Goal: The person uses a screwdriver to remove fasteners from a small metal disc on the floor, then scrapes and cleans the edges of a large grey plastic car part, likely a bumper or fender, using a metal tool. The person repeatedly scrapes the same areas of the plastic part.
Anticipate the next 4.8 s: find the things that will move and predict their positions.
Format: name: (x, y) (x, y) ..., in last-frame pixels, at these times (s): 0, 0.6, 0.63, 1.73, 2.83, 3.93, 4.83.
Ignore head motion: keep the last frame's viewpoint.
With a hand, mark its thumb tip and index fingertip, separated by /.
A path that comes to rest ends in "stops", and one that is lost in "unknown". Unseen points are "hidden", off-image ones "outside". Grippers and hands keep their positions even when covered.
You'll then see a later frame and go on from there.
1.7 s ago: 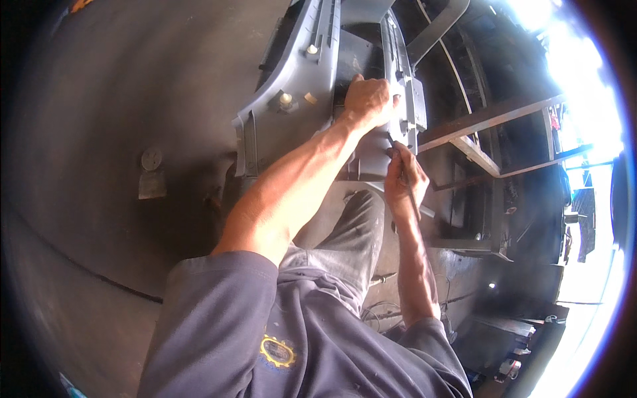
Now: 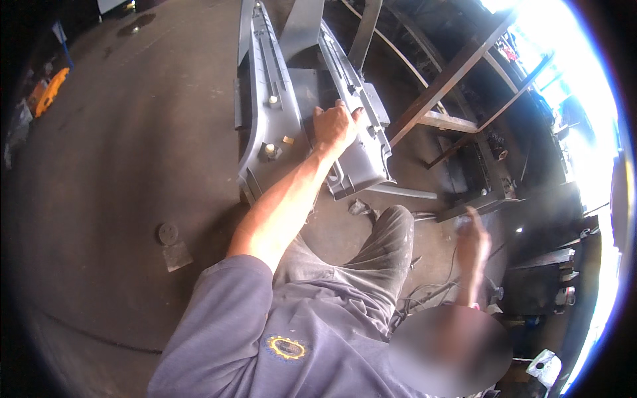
grey plastic car trim panel with a wide solid end: (356, 124) (351, 129) (351, 128) (372, 139) stops
long thin metal scraper blade: (468, 239) (396, 258) (394, 255) (408, 279) (389, 289) (340, 264) (337, 272)
small dark piece of sandpaper: hidden hidden hidden hidden hidden (384, 269) (378, 252)
left hand: (361, 110)/(340, 111) (342, 152)/(349, 142) (342, 150)/(348, 141) (409, 229)/(406, 226) (401, 239)/(393, 246) (366, 255)/(361, 254) (367, 252)/(364, 249)
right hand: (466, 227)/(467, 213) (395, 259)/(393, 251) (393, 258)/(392, 249) (417, 253)/(407, 250) (395, 259)/(391, 255) (379, 278)/(389, 267) (384, 267)/(389, 255)

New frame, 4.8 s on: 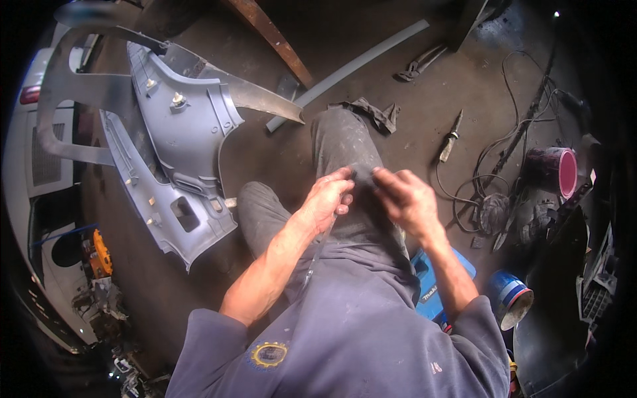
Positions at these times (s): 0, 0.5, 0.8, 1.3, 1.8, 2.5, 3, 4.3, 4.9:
long thin metal scraper blade: (325, 234) (332, 227) (333, 224) (335, 220) (331, 219) (324, 221) (337, 219) (354, 222) (359, 226)
small dark piece of sandpaper: (364, 177) (358, 181) (355, 177) (350, 169) (354, 169) (370, 179) (380, 170) (371, 176) (376, 174)
left hand: (351, 185)/(354, 175) (350, 186)/(353, 171) (350, 184)/(355, 170) (348, 176)/(357, 166) (352, 175)/(362, 170) (346, 176)/(353, 162) (361, 176)/(366, 164) (371, 182)/(372, 169) (373, 185)/(371, 173)
right hand: (385, 190)/(382, 170) (374, 200)/(371, 181) (369, 199)/(366, 179) (361, 190)/(361, 173) (365, 191)/(367, 172) (371, 189)/(373, 168) (384, 183)/(387, 165) (382, 196)/(385, 181) (387, 192)/(388, 175)

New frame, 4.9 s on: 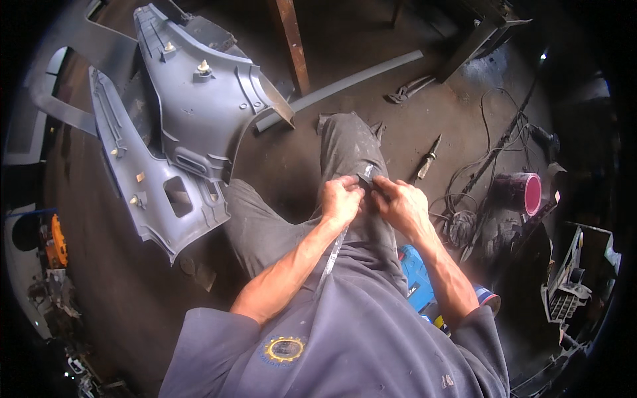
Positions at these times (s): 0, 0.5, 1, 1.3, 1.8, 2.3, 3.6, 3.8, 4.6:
long thin metal scraper blade: (343, 231) (327, 233) (313, 221) (347, 182) (358, 175) (360, 168) stops
small dark piece of sandpaper: (366, 182) (378, 196) (369, 171) (369, 169) (374, 158) (373, 160) (366, 162) (366, 163) (368, 155)
left hand: (361, 192)/(357, 182) (355, 188)/(352, 182) (350, 183)/(347, 180) (357, 180)/(351, 180) (360, 175)/(357, 172) (362, 167)/(357, 162) (364, 168)/(357, 172) stops
right hand: (376, 198)/(377, 184) (377, 202)/(378, 185) (379, 175)/(380, 180) (376, 175)/(383, 179) (380, 165)/(384, 166) (374, 161)/(377, 162) (372, 170)/(379, 168) (371, 172)/(378, 169) (374, 162)/(379, 157)

